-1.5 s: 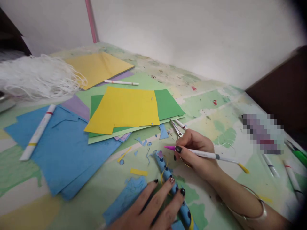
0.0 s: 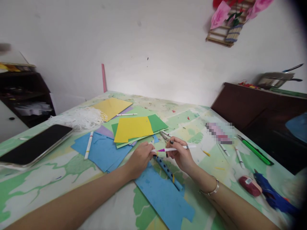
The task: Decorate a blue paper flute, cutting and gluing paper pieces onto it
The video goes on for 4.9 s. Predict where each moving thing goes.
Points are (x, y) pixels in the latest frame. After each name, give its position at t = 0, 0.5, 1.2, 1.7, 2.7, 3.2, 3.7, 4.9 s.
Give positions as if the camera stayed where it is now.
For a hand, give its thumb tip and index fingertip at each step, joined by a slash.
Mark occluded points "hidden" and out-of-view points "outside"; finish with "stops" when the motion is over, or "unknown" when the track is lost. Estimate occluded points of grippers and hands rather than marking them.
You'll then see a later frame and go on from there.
blue paper flute with dark dots: (168, 172) (168, 172) (168, 172) (165, 170) (163, 144) (160, 167) (155, 172) (154, 171)
white marker with purple tip: (177, 148) (171, 155) (174, 158) (187, 139) (181, 137) (176, 135) stops
gold-handled scissors: (168, 138) (168, 138) (168, 138) (168, 138) (175, 140) (177, 146) (176, 155) (174, 156)
left hand: (155, 151)/(153, 155) (156, 155)/(154, 161) (156, 155)/(156, 153) (152, 159)/(155, 152) (147, 144)/(148, 138) (149, 145)/(151, 144) (148, 151)/(151, 150) (148, 151)/(150, 152)
right hand: (169, 142)/(170, 148) (163, 146)/(160, 153) (163, 147)/(167, 162) (192, 141)/(187, 133) (180, 148)/(178, 140) (177, 148)/(175, 141) (176, 155)/(171, 146) (176, 151)/(174, 148)

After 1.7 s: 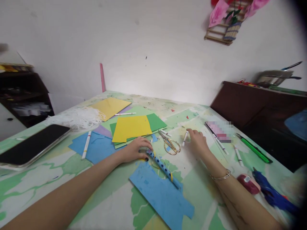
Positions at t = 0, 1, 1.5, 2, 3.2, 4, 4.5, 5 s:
blue paper flute with dark dots: (163, 169) (160, 143) (156, 166) (152, 171) stops
white marker with purple tip: (185, 138) (179, 136) (173, 134) stops
gold-handled scissors: (168, 142) (174, 139) (174, 145) (173, 153) (171, 153) stops
left hand: (150, 158)/(153, 152) (145, 143)/(146, 137) (146, 144)/(149, 143) (146, 150)/(148, 149) stops
right hand: (191, 140)/(186, 132) (179, 147)/(177, 139) (175, 147)/(173, 140) (174, 154)/(169, 144) (174, 150)/(171, 147) (174, 151)/(170, 145) (172, 150)/(168, 143) (171, 150)/(167, 142)

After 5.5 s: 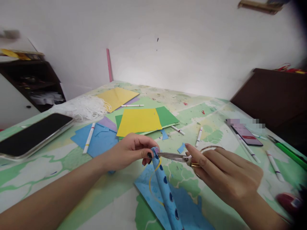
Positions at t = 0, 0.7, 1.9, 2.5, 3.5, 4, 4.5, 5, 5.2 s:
blue paper flute with dark dots: (166, 190) (163, 192) (178, 163) (172, 159) (167, 163) (167, 164) (166, 164) (166, 165) (168, 163)
gold-handled scissors: (189, 159) (188, 160) (198, 140) (201, 145) stops
left hand: (158, 153)/(158, 155) (157, 154)/(158, 158) (156, 147)/(162, 143) (158, 147)/(162, 139) (155, 146)/(159, 141) (153, 147)/(159, 142) (152, 148)/(159, 143) (152, 147)/(158, 140) (152, 142)/(152, 134)
right hand: (193, 158)/(188, 149) (194, 159)/(188, 149) (201, 144)/(199, 140) (172, 166)/(164, 156) (167, 170)/(161, 158) (167, 171)/(160, 160) (166, 173)/(162, 172) (166, 171)/(160, 168) (166, 169)/(161, 166)

